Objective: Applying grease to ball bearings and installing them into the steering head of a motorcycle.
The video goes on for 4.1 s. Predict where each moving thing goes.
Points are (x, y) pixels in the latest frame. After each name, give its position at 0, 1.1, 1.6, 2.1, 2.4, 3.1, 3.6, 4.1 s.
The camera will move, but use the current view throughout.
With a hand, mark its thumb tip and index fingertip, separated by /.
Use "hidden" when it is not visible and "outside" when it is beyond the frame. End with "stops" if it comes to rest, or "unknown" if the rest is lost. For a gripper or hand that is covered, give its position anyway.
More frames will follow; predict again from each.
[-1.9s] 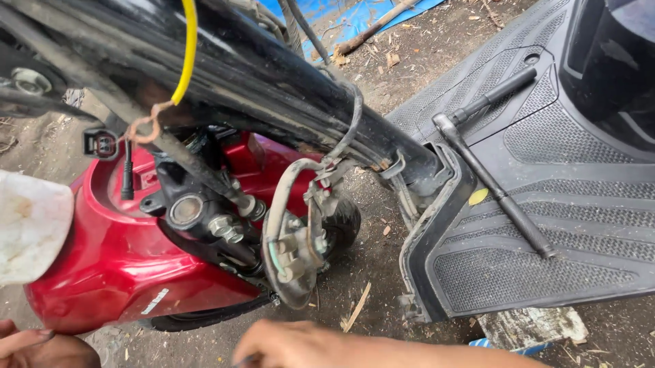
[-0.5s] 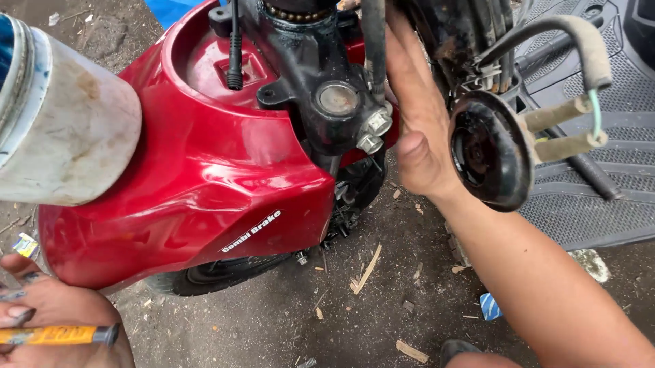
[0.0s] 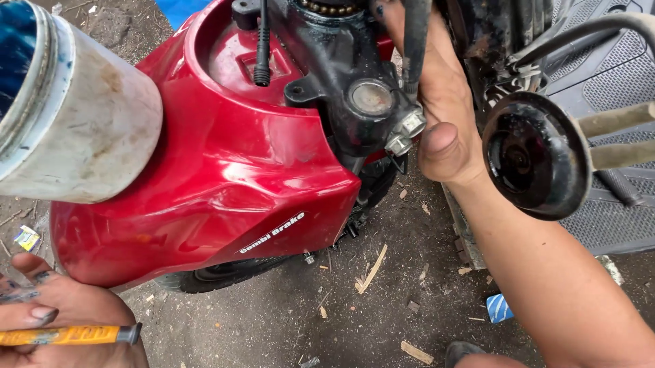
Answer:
left hand: (13, 282)/(14, 296) (16, 289)/(6, 282) (11, 288)/(5, 290) (4, 298)/(6, 297) (19, 282)/(9, 294) (18, 284)/(18, 301) (24, 280)/(22, 301) (23, 284)/(19, 295)
right hand: (447, 139)/(379, 12) (441, 137)/(369, 8) (458, 118)/outside (458, 107)/(365, 4) (446, 119)/(366, 9) (449, 111)/(364, 8) (443, 103)/(370, 11) (436, 100)/(366, 6)

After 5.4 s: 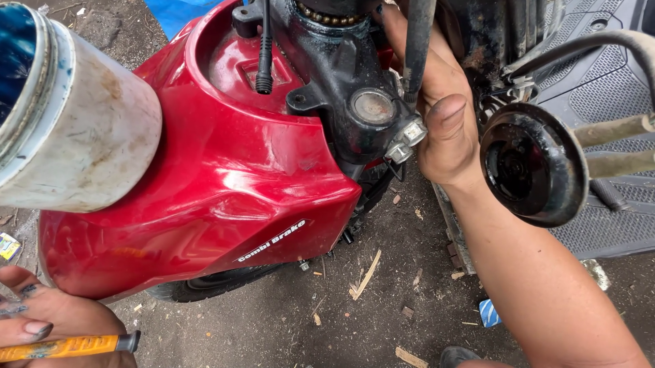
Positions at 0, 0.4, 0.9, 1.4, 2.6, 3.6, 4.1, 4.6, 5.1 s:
yellow-handled hook pick tool: (43, 350) (44, 350) (45, 350) (44, 349) (107, 354) outside outside outside outside
left hand: (1, 278)/(5, 307) outside/(3, 308) (4, 277)/(8, 301) outside/(7, 298) (33, 317)/outside outside outside outside outside/(120, 356)
right hand: (464, 112)/(381, 13) (465, 98)/(380, 9) (466, 99)/(384, 11) (459, 103)/(380, 18) (410, 269)/(459, 144) (74, 78)/(70, 79) (80, 83)/(97, 65) outside (374, 346)/(429, 207)

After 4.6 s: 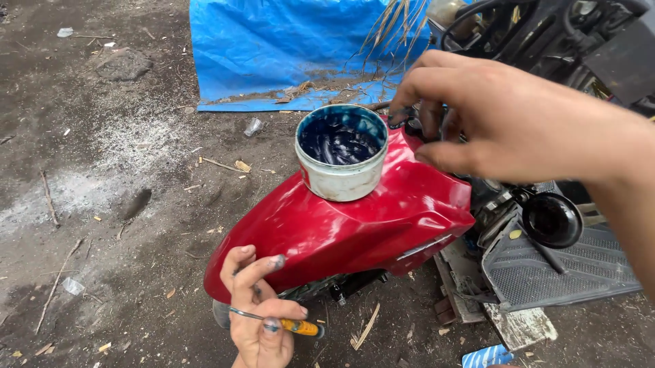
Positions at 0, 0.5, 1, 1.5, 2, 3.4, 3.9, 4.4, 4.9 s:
yellow-handled hook pick tool: (290, 325) (279, 337) (246, 334) (239, 336) (240, 337) (279, 326) (251, 333) (245, 348) (274, 349)
left hand: (271, 315)/(307, 314) (266, 331)/(284, 313) (251, 318)/(254, 310) (248, 301)/(254, 311) (236, 283)/(253, 311) (277, 315)/(279, 299) (254, 291)/(261, 310) (248, 297)/(253, 320) (260, 320)/(252, 320)
right hand: (429, 154)/(407, 125) (510, 287)/(534, 227) (551, 245)/(559, 185) (575, 209)/(512, 152) (565, 215)/(506, 150) (591, 215)/(511, 151) (565, 216)/(501, 155) (498, 268)/(552, 215) (504, 212)/(530, 171)

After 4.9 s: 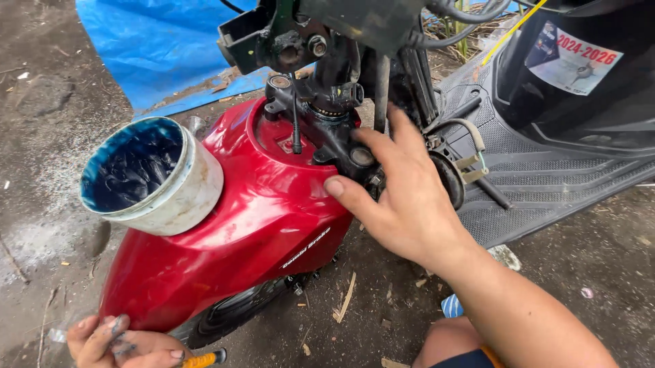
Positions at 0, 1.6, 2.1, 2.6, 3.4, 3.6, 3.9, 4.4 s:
yellow-handled hook pick tool: (194, 362) outside (213, 362) (206, 366) (347, 322) (384, 311) (441, 293) (443, 267)
left hand: (179, 337)/(162, 342) (171, 352)/(131, 346) (118, 333)/(110, 332) (167, 328)/(148, 342) (377, 321)/(385, 283) (438, 296)/(438, 261) (409, 252)/(405, 201) (344, 175)/(359, 121)
right hand: (334, 186)/(367, 130) (322, 161)/(361, 120) (337, 162)/(361, 115) (336, 186)/(370, 130) (387, 336)/(360, 293) (410, 324)/(378, 299) (436, 307)/(397, 291) (416, 256)/(407, 224)

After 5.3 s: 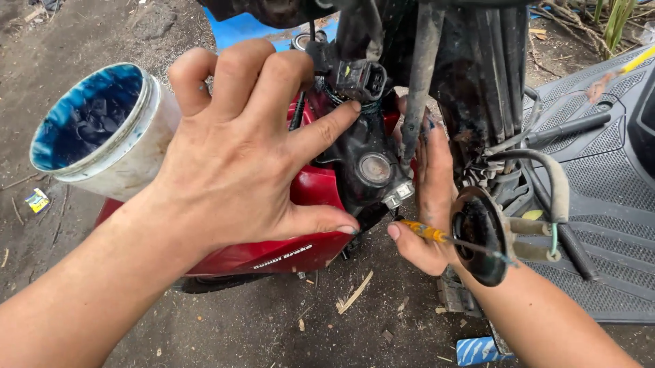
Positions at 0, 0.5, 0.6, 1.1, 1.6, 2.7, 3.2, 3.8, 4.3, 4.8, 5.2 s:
yellow-handled hook pick tool: (438, 236) (442, 233) (442, 233) (442, 239) (438, 238) (439, 230) (439, 233) (434, 228) (440, 223) stops
left hand: (369, 220)/(350, 99) (362, 224)/(347, 98) (362, 227)/(347, 98) (349, 228)/(348, 100) (340, 225)/(355, 96) (350, 222)/(351, 99) (342, 223)/(344, 111) (340, 224)/(343, 113) (341, 206)/(344, 110) (338, 212)/(335, 119) (328, 213)/(331, 122)
right hand: (389, 223)/(431, 120) (388, 229)/(423, 114) (385, 228)/(420, 113) (386, 230)/(418, 125) (383, 225)/(413, 127) (382, 225)/(403, 113) (385, 220)/(413, 120) (383, 221)/(405, 118) (389, 216)/(408, 110) stops

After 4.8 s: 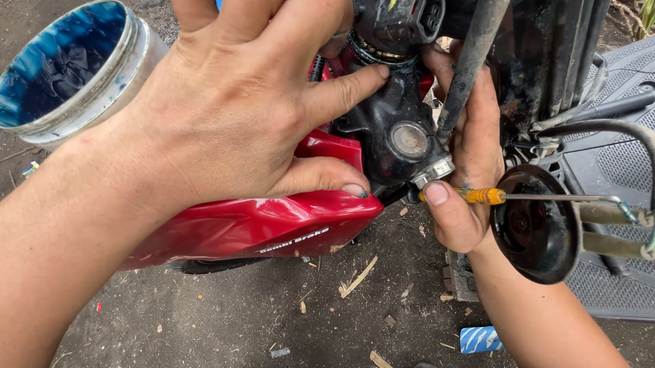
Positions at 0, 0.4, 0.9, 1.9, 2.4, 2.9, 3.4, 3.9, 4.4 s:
yellow-handled hook pick tool: (494, 196) (494, 195) (495, 190) (460, 280) (469, 188) (479, 186) (486, 184) (472, 294) (456, 302)
left hand: (366, 185)/(369, 69) (353, 186)/(363, 74) (351, 190)/(356, 78) (470, 354)/(445, 233) (452, 185)/(427, 64) (460, 180)/(407, 52) (462, 181)/(392, 73) (512, 350)/(467, 244) (465, 297)/(441, 292)
right hand: (433, 188)/(462, 59) (431, 190)/(457, 58) (428, 187)/(452, 52) (439, 255)/(436, 214) (420, 201)/(492, 75) (424, 186)/(494, 62) (441, 192)/(496, 61) (434, 280)/(499, 182) (441, 307)/(464, 248)

